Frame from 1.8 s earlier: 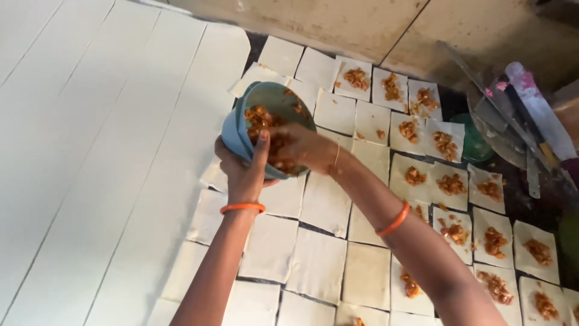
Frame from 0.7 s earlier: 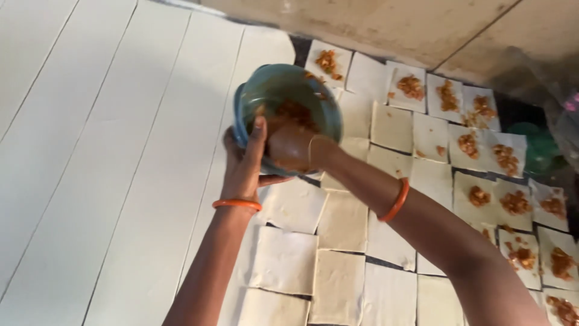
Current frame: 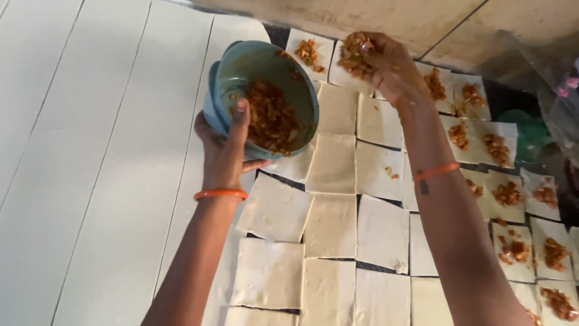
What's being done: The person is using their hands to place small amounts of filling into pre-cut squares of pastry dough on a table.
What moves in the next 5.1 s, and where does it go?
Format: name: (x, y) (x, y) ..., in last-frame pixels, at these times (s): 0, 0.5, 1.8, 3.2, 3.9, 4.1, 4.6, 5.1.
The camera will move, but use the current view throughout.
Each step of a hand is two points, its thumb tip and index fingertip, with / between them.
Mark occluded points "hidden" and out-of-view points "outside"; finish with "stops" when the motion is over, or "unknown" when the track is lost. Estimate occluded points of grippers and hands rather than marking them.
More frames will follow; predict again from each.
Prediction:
blue plastic bowl of filling: (262, 100) (258, 114) (376, 165) (245, 197) (239, 168) (223, 171) (193, 163) (233, 174)
left hand: (245, 105)/(208, 108) (234, 127)/(200, 122) (381, 178)/(308, 154) (229, 231)/(176, 199) (260, 193)/(175, 174) (224, 191)/(161, 165) (177, 191)/(136, 170) (237, 197)/(163, 173)
right hand: (358, 54)/(349, 43) (387, 63)/(388, 66) (444, 161)/(419, 148) (350, 108)/(344, 102) (249, 198)/(236, 188) (283, 123)/(269, 97) (308, 76)/(301, 78) (242, 216)/(236, 203)

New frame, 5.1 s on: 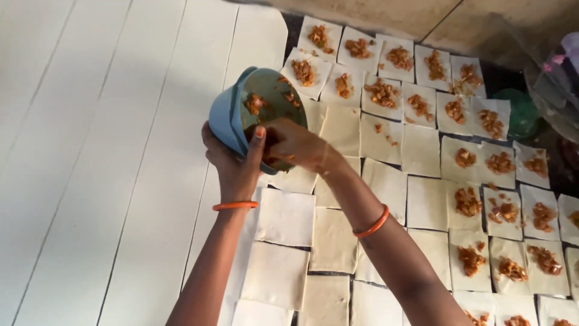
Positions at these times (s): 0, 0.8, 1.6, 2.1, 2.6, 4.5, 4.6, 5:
blue plastic bowl of filling: (259, 118) (229, 139) (292, 146) (278, 146) (279, 143) (285, 170) (295, 172) (376, 202)
left hand: (263, 131)/(205, 119) (216, 152)/(172, 150) (300, 159)/(247, 146) (273, 157)/(221, 145) (276, 155)/(225, 142) (288, 181)/(231, 164) (299, 185)/(239, 167) (397, 227)/(308, 185)
right hand: (264, 157)/(259, 150) (291, 112)/(288, 104) (322, 174)/(297, 160) (345, 125)/(338, 124) (350, 133)/(344, 123) (371, 111)/(355, 125) (361, 123)/(349, 131) (377, 181)/(369, 173)

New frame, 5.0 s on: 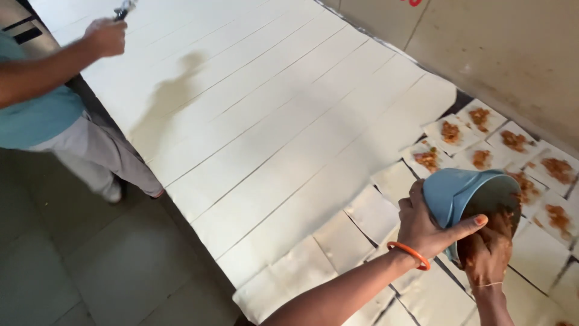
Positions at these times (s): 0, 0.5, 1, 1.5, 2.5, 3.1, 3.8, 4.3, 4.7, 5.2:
blue plastic bowl of filling: (472, 213) (508, 257) (538, 266) (550, 269) (524, 251) (533, 271) (499, 284) (425, 245) (322, 200) (319, 199)
left hand: (480, 225)/(422, 185) (505, 257)/(471, 216) (548, 274)/(497, 218) (566, 297)/(496, 223) (524, 258)/(469, 214) (537, 283)/(481, 228) (499, 298)/(449, 238) (417, 256)/(379, 216) (306, 210)/(279, 192) (304, 210)/(278, 189)
right hand: (479, 231)/(475, 222) outside/(528, 306) (536, 315)/(535, 304) (500, 282)/(490, 274) (568, 272)/(562, 256) outside/(560, 302) (498, 280)/(491, 268) (446, 257)/(440, 235) (413, 179)/(412, 173) (439, 213)/(434, 203)

